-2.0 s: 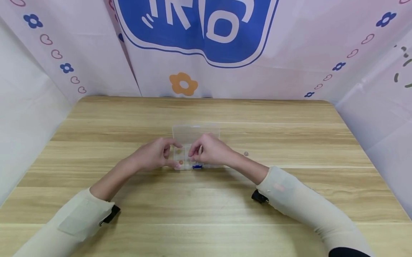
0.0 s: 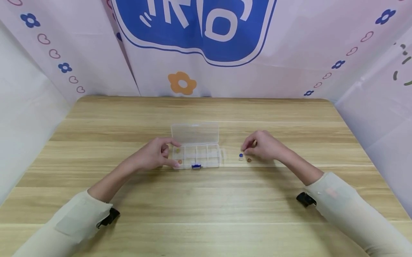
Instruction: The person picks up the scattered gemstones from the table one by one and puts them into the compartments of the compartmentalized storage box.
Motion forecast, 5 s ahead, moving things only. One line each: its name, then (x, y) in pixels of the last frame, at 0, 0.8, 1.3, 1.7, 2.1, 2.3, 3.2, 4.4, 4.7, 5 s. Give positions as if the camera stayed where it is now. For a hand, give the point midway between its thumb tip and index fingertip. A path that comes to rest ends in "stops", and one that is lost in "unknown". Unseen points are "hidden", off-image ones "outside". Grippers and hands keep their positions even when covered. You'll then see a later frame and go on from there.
silvery gray gemstone: (243, 151) (237, 146) (233, 144) (230, 143) (228, 142) (225, 143) (215, 146) (203, 147) stops
right hand: (238, 152) (232, 146) (229, 145) (226, 144) (223, 143) (220, 144) (210, 147) (198, 148) stops

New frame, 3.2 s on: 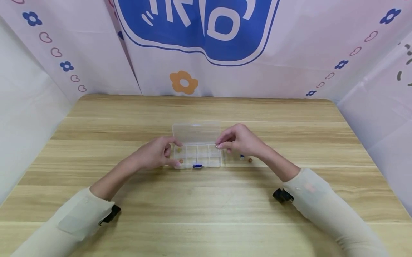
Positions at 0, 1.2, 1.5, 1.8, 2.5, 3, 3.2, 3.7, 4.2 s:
silvery gray gemstone: (217, 146) (205, 147) (203, 148) (203, 149) (205, 150) stops
right hand: (211, 147) (199, 148) (198, 149) (198, 149) (199, 149) (209, 145) (213, 145) (222, 146) (234, 155)

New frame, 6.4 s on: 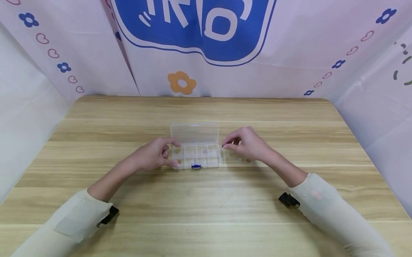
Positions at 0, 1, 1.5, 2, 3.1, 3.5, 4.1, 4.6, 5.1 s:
blue gemstone: (223, 146) (210, 151) (205, 153) (203, 156) (203, 162) stops
right hand: (217, 147) (205, 152) (200, 155) (197, 156) (198, 156) (206, 153) (222, 150) (230, 154) (232, 160)

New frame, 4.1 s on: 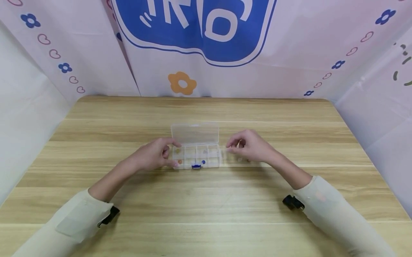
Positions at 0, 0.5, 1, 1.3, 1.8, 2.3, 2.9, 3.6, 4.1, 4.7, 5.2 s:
pale pink gemstone: (240, 159) (240, 159) (240, 159) (238, 159) (235, 155) (234, 151) (232, 149) (228, 147) (225, 147) (221, 147) (217, 147)
right hand: (223, 150) (231, 154) (232, 160) (233, 160) (231, 156) (228, 152) (226, 149) (222, 148) (219, 147) (214, 148) (211, 147)

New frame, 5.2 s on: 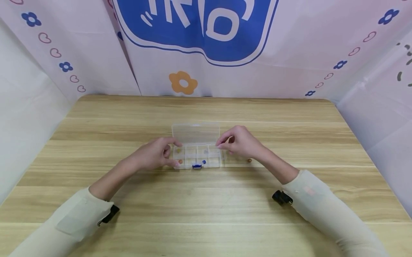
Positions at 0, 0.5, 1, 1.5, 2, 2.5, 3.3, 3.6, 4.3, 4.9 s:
amber brown gemstone: (249, 160) (249, 160) (249, 160) (249, 160) (249, 160) (249, 160) (246, 160) (243, 158) (234, 153) (228, 153)
right hand: (212, 147) (211, 148) (211, 148) (219, 149) (230, 151) (240, 158) (240, 160) (237, 158) (230, 154) (223, 154)

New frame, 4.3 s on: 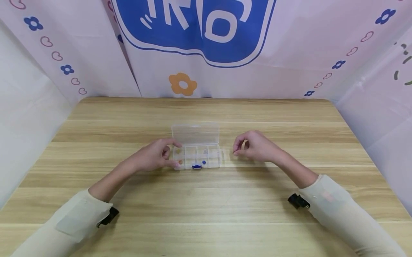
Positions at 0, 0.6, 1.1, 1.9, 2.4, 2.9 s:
amber brown gemstone: (234, 153) (227, 153) (223, 151) (215, 153) (212, 153) (213, 156)
right hand: (229, 154) (223, 154) (218, 152) (210, 153) (207, 154) (208, 156)

